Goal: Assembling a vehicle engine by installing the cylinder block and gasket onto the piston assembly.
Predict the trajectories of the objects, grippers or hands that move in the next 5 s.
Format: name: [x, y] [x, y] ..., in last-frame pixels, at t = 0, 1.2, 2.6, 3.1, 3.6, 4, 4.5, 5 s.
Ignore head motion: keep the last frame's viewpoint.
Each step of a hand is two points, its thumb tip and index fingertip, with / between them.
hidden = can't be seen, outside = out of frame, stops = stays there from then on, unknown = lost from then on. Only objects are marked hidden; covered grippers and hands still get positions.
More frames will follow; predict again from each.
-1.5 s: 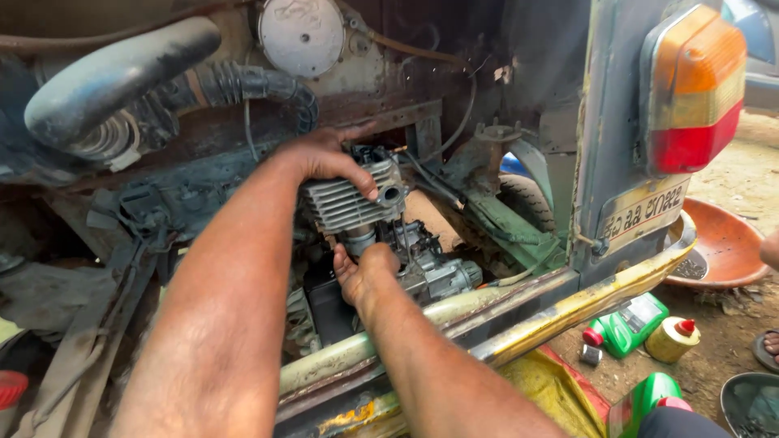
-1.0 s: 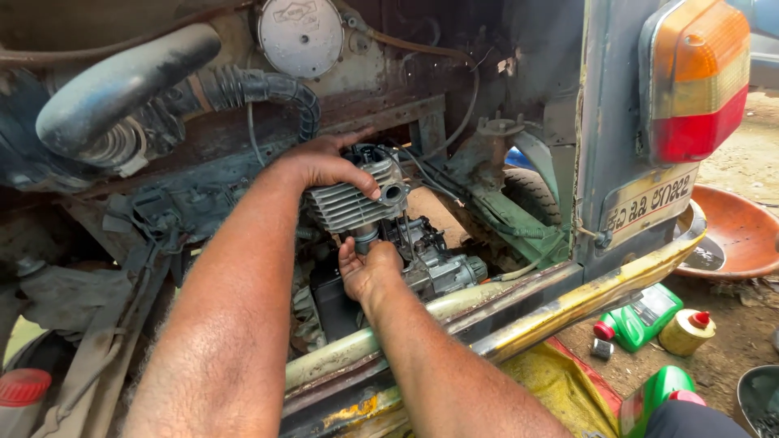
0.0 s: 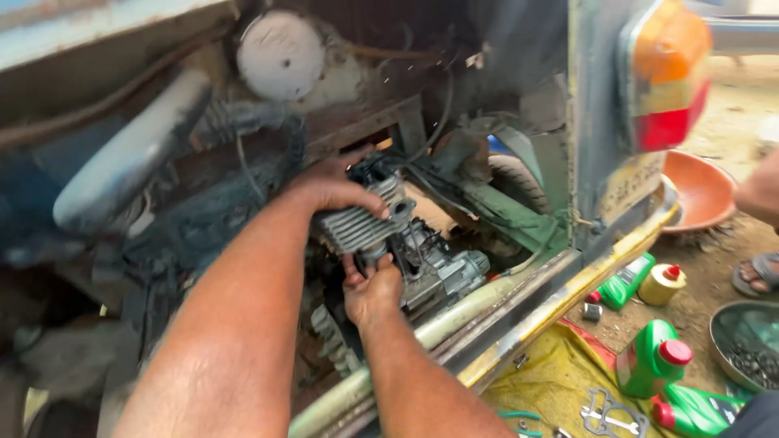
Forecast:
left hand: [377, 219]/[370, 149] [380, 223]/[371, 154] [385, 218]/[363, 150] [304, 238]/[323, 249] [296, 222]/[335, 230] [291, 226]/[319, 223] [300, 223]/[328, 225] [299, 226]/[331, 242]
right hand: [391, 259]/[374, 248] [382, 256]/[373, 254] [386, 260]/[383, 259] [384, 258]/[377, 259] [385, 263]/[378, 264] [383, 264]/[380, 264] stops

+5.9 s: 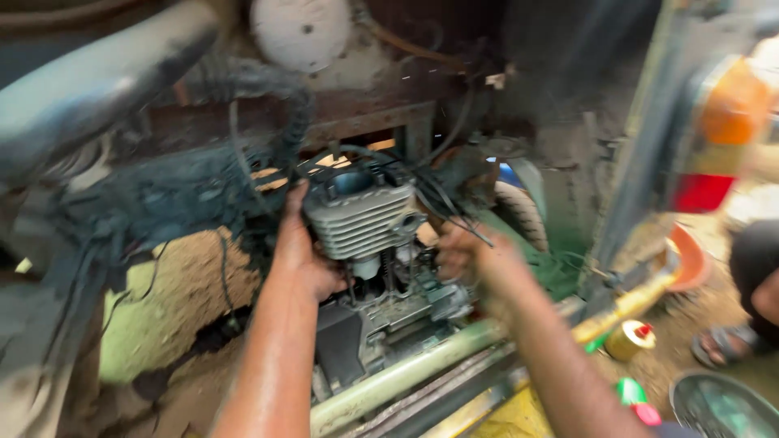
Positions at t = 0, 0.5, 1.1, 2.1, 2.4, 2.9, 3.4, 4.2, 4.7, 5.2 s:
finned aluminium cylinder block: [362, 217] [378, 218] [385, 218] [379, 219] [380, 220] [380, 215] [381, 216] [377, 212] [379, 218] [377, 220]
left hand: [301, 180]/[349, 206] [308, 184]/[365, 209] [317, 187]/[362, 207] [383, 283]/[359, 251] [392, 287]/[381, 261] [394, 283]/[383, 257] [394, 280]/[383, 259] [390, 279]/[377, 249] [387, 284]/[377, 256] [391, 279]/[377, 249]
right hand: [449, 231]/[438, 232] [398, 166]/[381, 166] [406, 175]/[386, 167] [404, 175]/[385, 167] [404, 177]/[385, 169] [405, 175]/[386, 166] [408, 177]/[392, 171] [398, 142]/[397, 145] [358, 209]/[328, 148] [365, 265]/[306, 189]

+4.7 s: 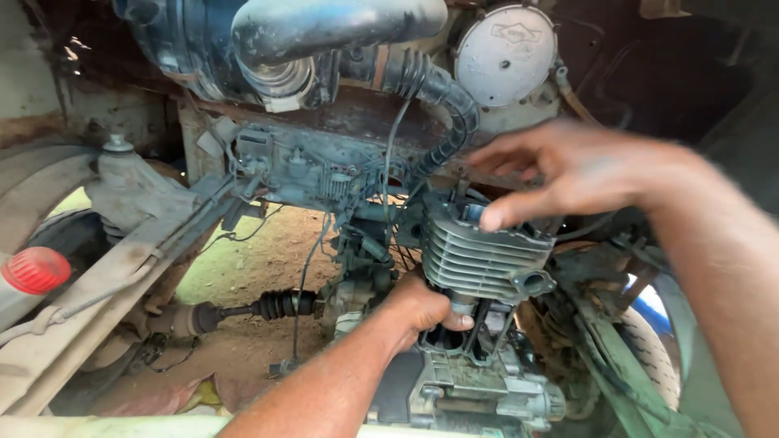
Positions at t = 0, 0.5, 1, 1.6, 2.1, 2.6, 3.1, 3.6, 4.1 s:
finned aluminium cylinder block: [487, 254] [491, 252] [492, 254] [488, 251] [497, 249] [496, 244] [503, 235] stops
left hand: [469, 325]/[467, 293] [477, 321]/[471, 285] [477, 324]/[472, 288] [464, 324]/[472, 300] [452, 310]/[459, 302] [474, 282]/[435, 210] [538, 255]/[497, 188] stops
right hand: [491, 224]/[477, 162] [471, 285]/[436, 193] [483, 284]/[433, 196] [541, 349]/[526, 325] [505, 333]/[484, 322] [496, 306]/[474, 291] [490, 299]/[473, 275] [494, 306]/[478, 280] [498, 306]/[478, 279]

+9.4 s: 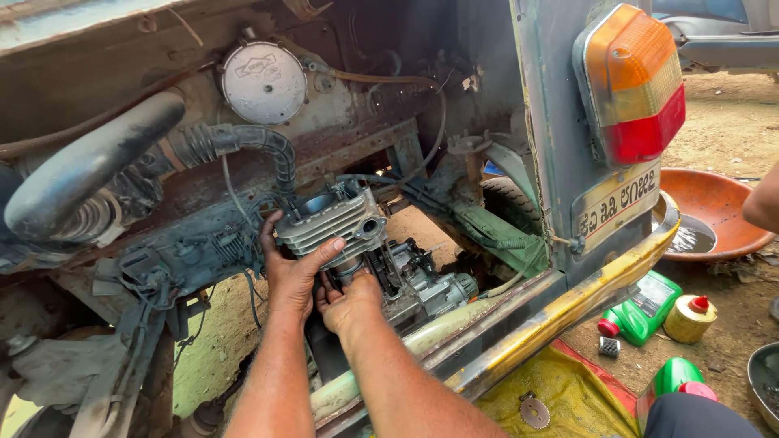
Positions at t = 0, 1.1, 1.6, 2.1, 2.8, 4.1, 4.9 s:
finned aluminium cylinder block: [332, 229] [335, 230] [337, 233] [332, 233] [343, 240] [340, 239] [351, 238]
left hand: [339, 246]/[281, 213] [340, 248]/[284, 214] [342, 250]/[286, 218] [336, 256]/[288, 217] [340, 265]/[293, 229] [263, 220]/[326, 241] [280, 243]/[335, 247]
right hand: [365, 270]/[341, 268] [357, 270]/[350, 263] [365, 270]/[353, 261] [360, 270]/[352, 263] [368, 269]/[348, 277] [365, 184]/[371, 210] [352, 173]/[346, 201]

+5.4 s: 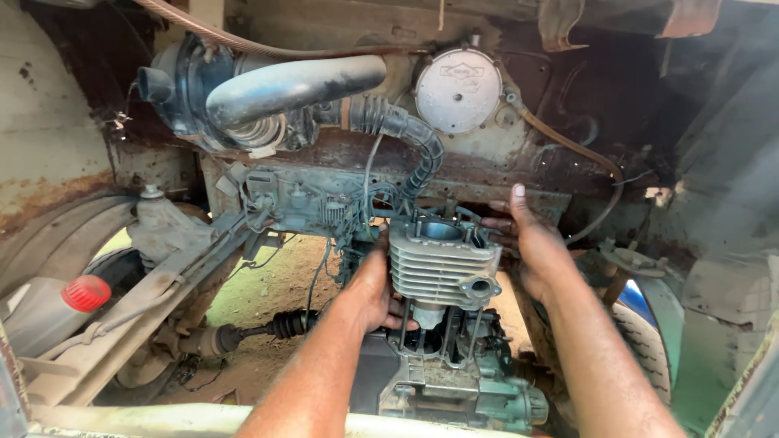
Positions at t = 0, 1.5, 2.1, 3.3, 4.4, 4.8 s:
left hand: [383, 225]/[421, 259] [441, 325]/[436, 286] [439, 321]/[435, 287] [421, 339]/[434, 300] [434, 205]/[436, 245] [456, 189]/[454, 233]
right hand: [520, 190]/[490, 208] [432, 279]/[419, 192] [427, 270]/[406, 211] [449, 265]/[469, 204] [441, 293]/[430, 299] [435, 291]/[430, 303]

